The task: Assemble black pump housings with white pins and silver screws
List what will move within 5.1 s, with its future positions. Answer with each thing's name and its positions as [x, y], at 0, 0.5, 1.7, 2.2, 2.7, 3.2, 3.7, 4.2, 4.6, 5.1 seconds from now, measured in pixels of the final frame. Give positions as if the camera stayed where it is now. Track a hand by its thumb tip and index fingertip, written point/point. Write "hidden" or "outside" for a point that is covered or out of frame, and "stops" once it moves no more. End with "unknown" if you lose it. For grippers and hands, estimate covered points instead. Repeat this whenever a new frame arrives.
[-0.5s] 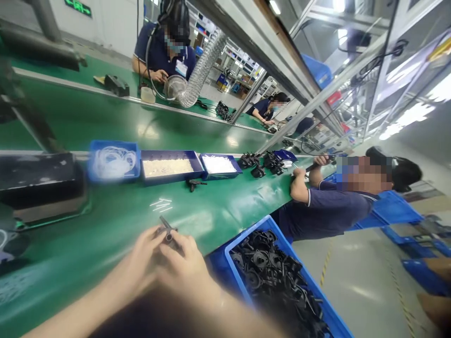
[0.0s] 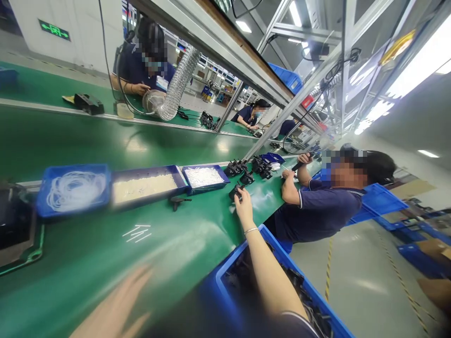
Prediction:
black pump housing assembly: [236, 193] [240, 174] hidden hidden hidden hidden hidden hidden hidden hidden
white pin: hidden hidden [141, 218] [148, 212] [120, 218] [67, 259] [55, 279] [73, 285] [83, 289] [69, 291]
left hand: [144, 308]/[155, 272] [141, 304]/[156, 271] [136, 184]/[138, 183] [146, 182]/[143, 184] [84, 255]/[88, 260] [51, 275]/[64, 263] [47, 280]/[60, 276] [58, 295]/[84, 278] [66, 302]/[90, 287] [62, 296]/[77, 280]
right hand: [237, 195]/[238, 188] [241, 178]/[242, 171] [149, 216]/[146, 221] [150, 214]/[148, 214] [117, 224]/[121, 222] [64, 268]/[73, 267] [51, 286]/[69, 287] [74, 288]/[82, 297] [82, 293]/[92, 300] [69, 295]/[84, 298]

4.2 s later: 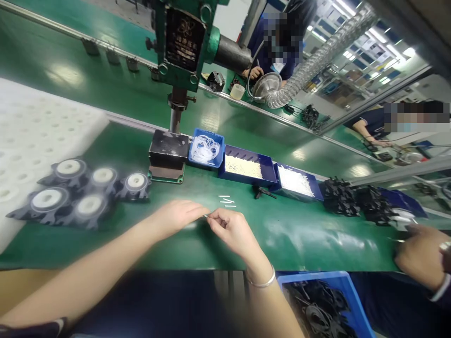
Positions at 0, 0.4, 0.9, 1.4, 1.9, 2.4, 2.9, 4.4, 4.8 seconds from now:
black pump cover with nozzle: [262, 192] [262, 192] [262, 192] [262, 192] [262, 192] [262, 192] [262, 192] [193, 191] [196, 190]
white pin: [206, 216] [211, 223] [208, 219] [210, 220] [207, 215] [207, 216] [267, 187] [193, 194] [195, 194]
left hand: [200, 217]/[209, 215] [204, 224]/[213, 224] [205, 220]/[210, 215] [203, 221]/[211, 219] [206, 216]/[209, 216] [208, 216]/[209, 217] [208, 217]/[211, 202] [178, 179]/[196, 176] [185, 188]/[198, 178]
right hand: [209, 219]/[210, 227] [212, 225]/[213, 233] [212, 223]/[212, 229] [211, 222]/[211, 228] [209, 218]/[210, 224] [210, 220]/[209, 224] [268, 190]/[264, 191] [197, 199]/[194, 200] [198, 200]/[194, 207]

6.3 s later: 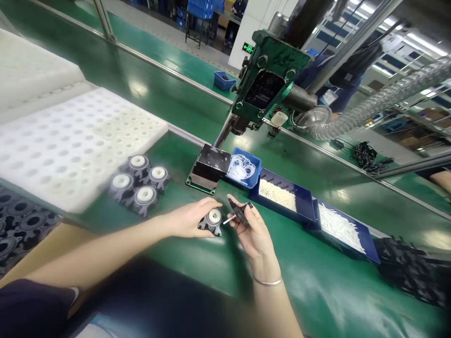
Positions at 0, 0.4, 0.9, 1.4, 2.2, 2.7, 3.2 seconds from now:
press lever with red knob: hidden hidden hidden hidden outside [408, 22] [319, 157]
black pump cover with nozzle: [239, 214] [223, 207] [219, 218] [215, 220] [215, 216] [221, 150] [222, 150]
black housing base with white disc: [213, 221] [211, 219] [208, 222] [205, 223] [207, 226] [216, 156] [217, 155]
left hand: [212, 238]/[223, 205] [214, 237]/[216, 194] [213, 235]/[219, 207] [212, 238]/[216, 214] [213, 241]/[215, 208] [224, 170]/[222, 143] [226, 167]/[224, 141]
right hand: [243, 206]/[239, 207] [221, 202]/[224, 204] [211, 213]/[219, 215] [210, 215]/[218, 217] [246, 202]/[248, 198] unknown

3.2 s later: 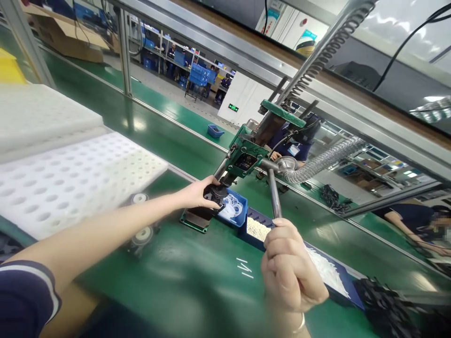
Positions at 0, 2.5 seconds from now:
black pump cover with nozzle: [216, 192] outside
black housing base with white disc: [212, 197] outside
left hand: [220, 208]/[218, 186] outside
right hand: [281, 262]/[272, 274] outside

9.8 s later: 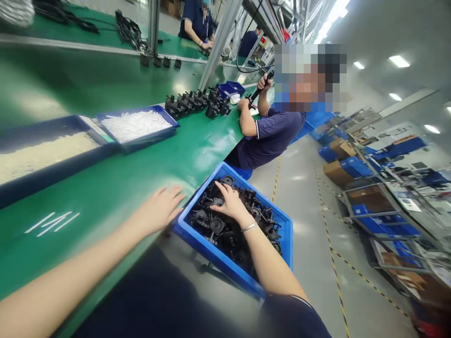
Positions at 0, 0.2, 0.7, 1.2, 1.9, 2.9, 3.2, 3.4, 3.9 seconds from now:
handful of black pump covers: hidden hidden hidden [215, 206] [215, 206] [223, 198] [233, 175] [188, 151] [107, 171]
left hand: [183, 209]/[185, 197] [176, 215]/[180, 202] [162, 227]/[168, 211] [159, 229]/[166, 214] [156, 231]/[163, 215] [151, 231]/[161, 216] [152, 230]/[162, 217] [151, 231]/[162, 216] [144, 216]/[110, 186]
right hand: [214, 209]/[218, 184] [212, 208]/[216, 188] [211, 210]/[212, 193] [215, 206]/[215, 198] [207, 222]/[211, 198] [221, 205]/[226, 187] [226, 180]/[230, 166] [180, 155]/[189, 140] [122, 176]/[123, 155]

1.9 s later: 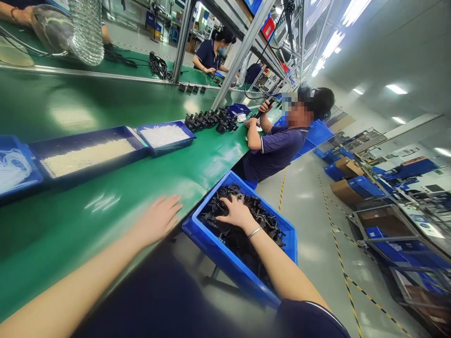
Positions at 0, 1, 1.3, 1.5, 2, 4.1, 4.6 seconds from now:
handful of black pump covers: [224, 207] [233, 198] [242, 177] [209, 155] [149, 166] hidden hidden
left hand: [179, 219]/[183, 208] [175, 219]/[182, 208] [175, 218]/[182, 209] [174, 219]/[183, 208] [169, 206]/[151, 177] unknown
right hand: [217, 220]/[221, 199] [231, 205]/[234, 191] [236, 181]/[239, 171] [203, 158]/[208, 148] [158, 172]/[158, 156] unknown

